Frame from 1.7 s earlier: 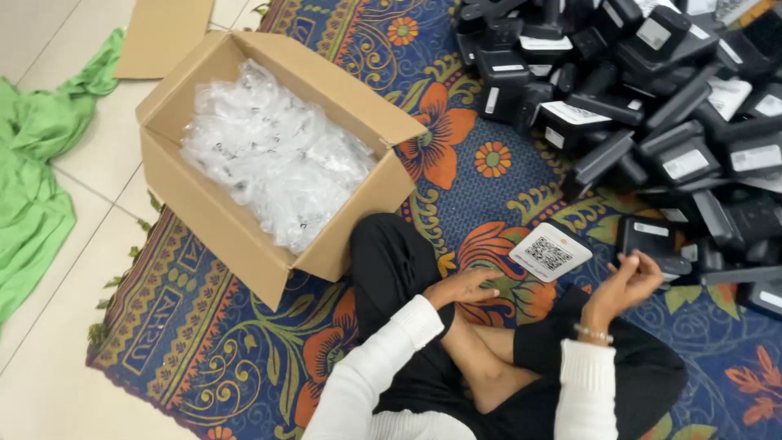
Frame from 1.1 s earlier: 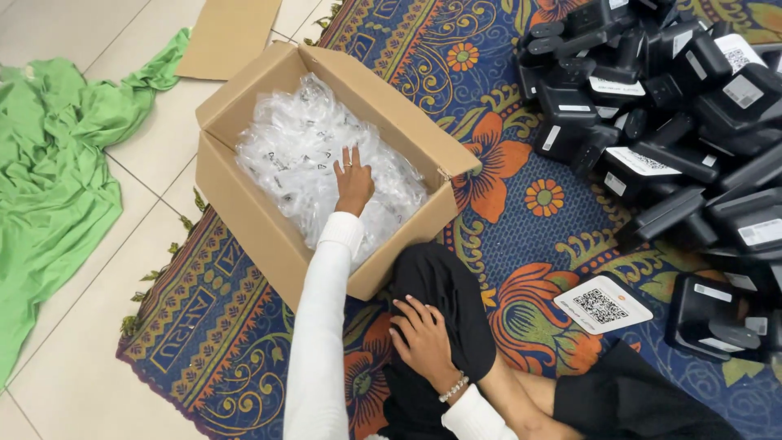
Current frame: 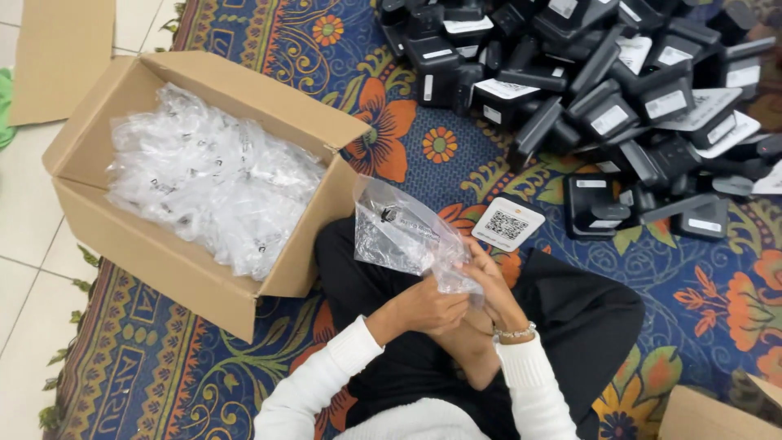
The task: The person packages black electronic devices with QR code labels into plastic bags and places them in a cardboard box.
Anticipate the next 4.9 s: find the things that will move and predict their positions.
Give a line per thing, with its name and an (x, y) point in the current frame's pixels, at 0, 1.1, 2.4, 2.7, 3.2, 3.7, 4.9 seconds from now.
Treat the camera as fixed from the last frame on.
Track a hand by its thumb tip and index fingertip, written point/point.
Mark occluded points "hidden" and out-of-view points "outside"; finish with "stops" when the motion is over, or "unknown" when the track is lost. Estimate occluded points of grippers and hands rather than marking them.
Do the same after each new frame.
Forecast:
clear plastic bag: (409, 235) (483, 282) (469, 254) (472, 257) (485, 260) (484, 260) (536, 321)
left hand: (459, 316)/(457, 305) (483, 244)/(490, 238) (440, 214)/(431, 208) (411, 219)/(417, 234) (481, 320)/(478, 281) (447, 298)/(459, 288) (488, 321)/(493, 312)
right hand: (453, 268)/(447, 238) (531, 296)/(513, 280) (528, 282)/(534, 281) (548, 284)/(551, 280) (558, 289)/(549, 273) (549, 308)/(546, 282) (621, 298)/(632, 303)

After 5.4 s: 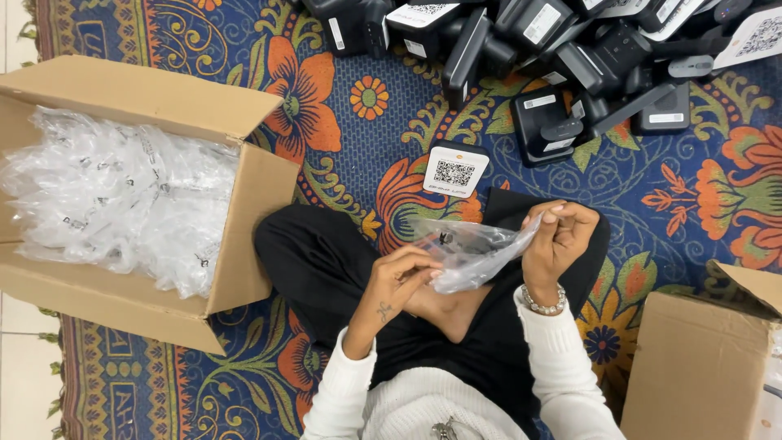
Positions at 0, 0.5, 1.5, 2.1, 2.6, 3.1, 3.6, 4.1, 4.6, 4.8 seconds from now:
clear plastic bag: (474, 254) (468, 244) (410, 210) (406, 203) (442, 207) (483, 231) (514, 218) (506, 220) (473, 226) (442, 237)
left hand: (435, 278)/(441, 267) (408, 227)/(405, 224) (347, 107)/(367, 111) (338, 132)/(353, 122) (323, 137)/(335, 139) (387, 179)/(391, 179) (442, 194)/(428, 158) (439, 194)/(431, 171) (412, 192)/(406, 167) (413, 190)/(407, 167)
right hand: (550, 208)/(560, 211) (546, 213)/(552, 213) (441, 298)/(474, 214) (443, 260)/(451, 240) (544, 227)/(540, 219) (586, 214)/(602, 215) (618, 188)/(624, 186) (567, 243)/(571, 234) (558, 264)/(563, 237) (504, 295)/(501, 257)

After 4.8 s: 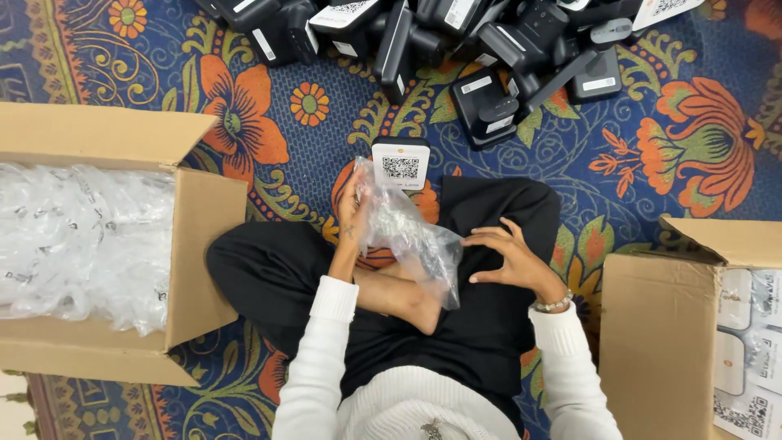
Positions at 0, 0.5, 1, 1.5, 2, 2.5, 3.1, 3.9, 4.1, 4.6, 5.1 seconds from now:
clear plastic bag: (407, 232) (356, 224) (289, 202) (282, 221) (240, 231) (253, 245) (282, 248) (278, 247) (283, 248) (290, 261) (282, 251)
left hand: (371, 190)/(362, 168) (342, 168)/(324, 148) (229, 173)/(189, 175) (214, 213)/(175, 225) (185, 262)/(144, 271) (230, 311)/(183, 317) (217, 313)/(208, 302) (217, 329)/(228, 328) (212, 331)/(221, 331) (236, 331)/(237, 325) (231, 332)/(231, 324)
right hand: (472, 282)/(464, 244) (437, 285)/(434, 262) (360, 300)/(354, 278) (349, 258)/(354, 222) (329, 188)/(330, 180) (318, 155)/(320, 148) (374, 193)/(374, 187) (377, 206)/(377, 198) (378, 211)/(379, 205) (363, 205)/(351, 207) (344, 200)/(334, 161)

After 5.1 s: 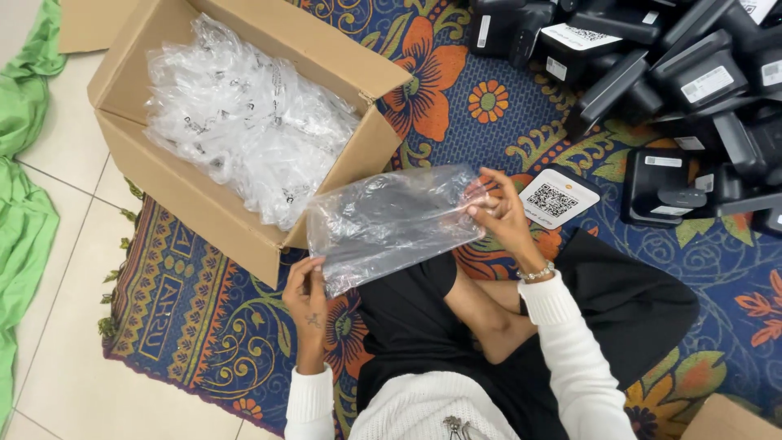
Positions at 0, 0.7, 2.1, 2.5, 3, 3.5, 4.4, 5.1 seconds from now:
clear plastic bag: (395, 225) (521, 230) (539, 233) (495, 196) (469, 173) (492, 163) (545, 172) (581, 270)
black device with QR code panel: (556, 199) (556, 199) (556, 199) (556, 199) (554, 210) (624, 245) (597, 249) (552, 242)
left hand: (318, 268)/(321, 261) (418, 225)/(429, 197) (467, 197)/(459, 155) (556, 220)/(561, 181) (521, 199)/(519, 182) (532, 190)/(545, 157) (551, 256)/(609, 210) (606, 353)/(669, 335)
right hand: (471, 211)/(481, 173) (602, 261)/(611, 233) (584, 271)/(612, 227) (522, 243)/(592, 187) (574, 195)/(595, 170) (679, 257)/(669, 247) (629, 267)/(630, 248) (596, 299)/(607, 278)

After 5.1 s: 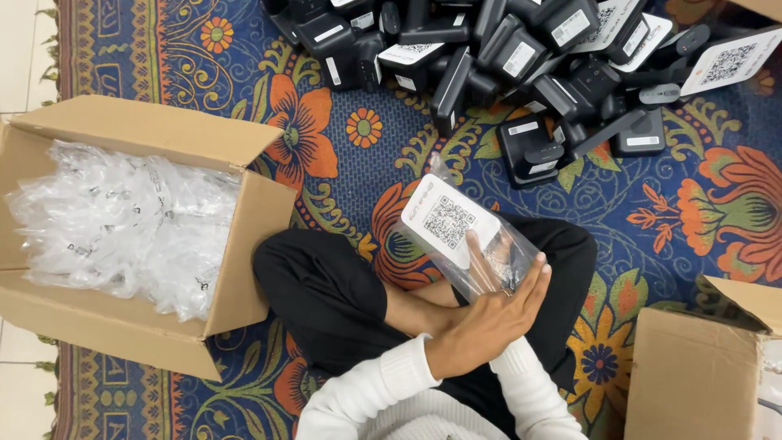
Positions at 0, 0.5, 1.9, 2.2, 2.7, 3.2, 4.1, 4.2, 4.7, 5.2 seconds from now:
clear plastic bag: (467, 238) (442, 221) (442, 209) (447, 205) (433, 213) (428, 207) (618, 260) (665, 311) outside outside
black device with QR code panel: (448, 221) (435, 206) (434, 198) (439, 197) (432, 202) (431, 205) (611, 264) (660, 316) outside outside
left hand: (507, 302)/(541, 266) (478, 265)/(492, 248) (410, 245)/(411, 237) (405, 223)/(405, 222) (405, 219)/(427, 186) (422, 232)/(416, 221) (599, 298)/(586, 259) (641, 346)/(637, 305) (631, 354)/(659, 337) (626, 337)/(645, 332)
right hand: (491, 257)/(499, 234) (458, 226)/(462, 210) (495, 207)/(496, 195) (484, 215)/(504, 209) (475, 217)/(449, 201) (448, 230)/(453, 216) (638, 315)/(641, 298) (697, 377)/(706, 362) outside outside

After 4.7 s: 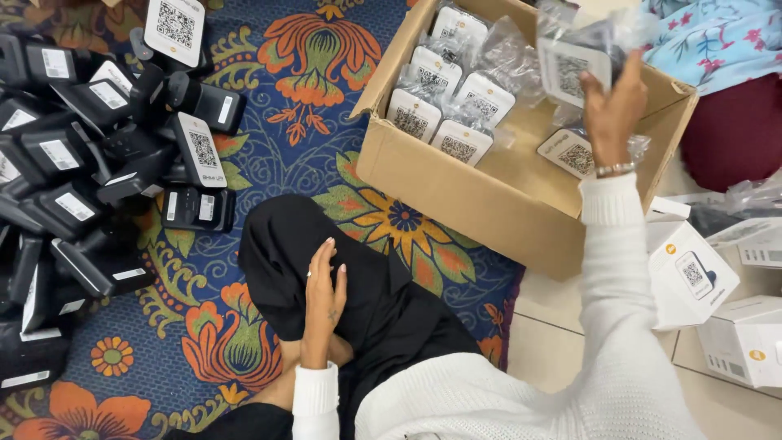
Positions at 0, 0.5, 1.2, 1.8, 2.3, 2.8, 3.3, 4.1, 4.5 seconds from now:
clear plastic bag: (584, 61) (483, 53) (492, 46) (492, 46) (492, 46) hidden hidden hidden hidden
black device with QR code panel: (577, 71) (481, 58) (490, 51) (490, 51) (490, 51) hidden hidden hidden hidden
bagged device with QR code panel: (574, 154) (574, 154) (553, 136) (527, 83) (517, 88) (487, 162) hidden hidden hidden
black device with QR code panel: (197, 208) (197, 208) (197, 208) (197, 208) (197, 208) (197, 208) (201, 216) (228, 344) (212, 297)
left hand: (342, 267)/(331, 240) (327, 265)/(326, 247) (325, 262)/(326, 245) (325, 267)/(326, 250) (328, 272)/(325, 255) (298, 335)/(283, 318) (269, 379)/(251, 366) (245, 357)/(224, 360) (257, 357)/(221, 359)
right hand: (579, 69)/(617, 53) (474, 49)/(487, 20) (559, 159)/(577, 138) (524, 75)/(539, 41) (522, 87)/(527, 38) (310, 140)/(301, 123) (187, 253)/(161, 252) (199, 350)/(188, 361) (216, 304)/(196, 299)

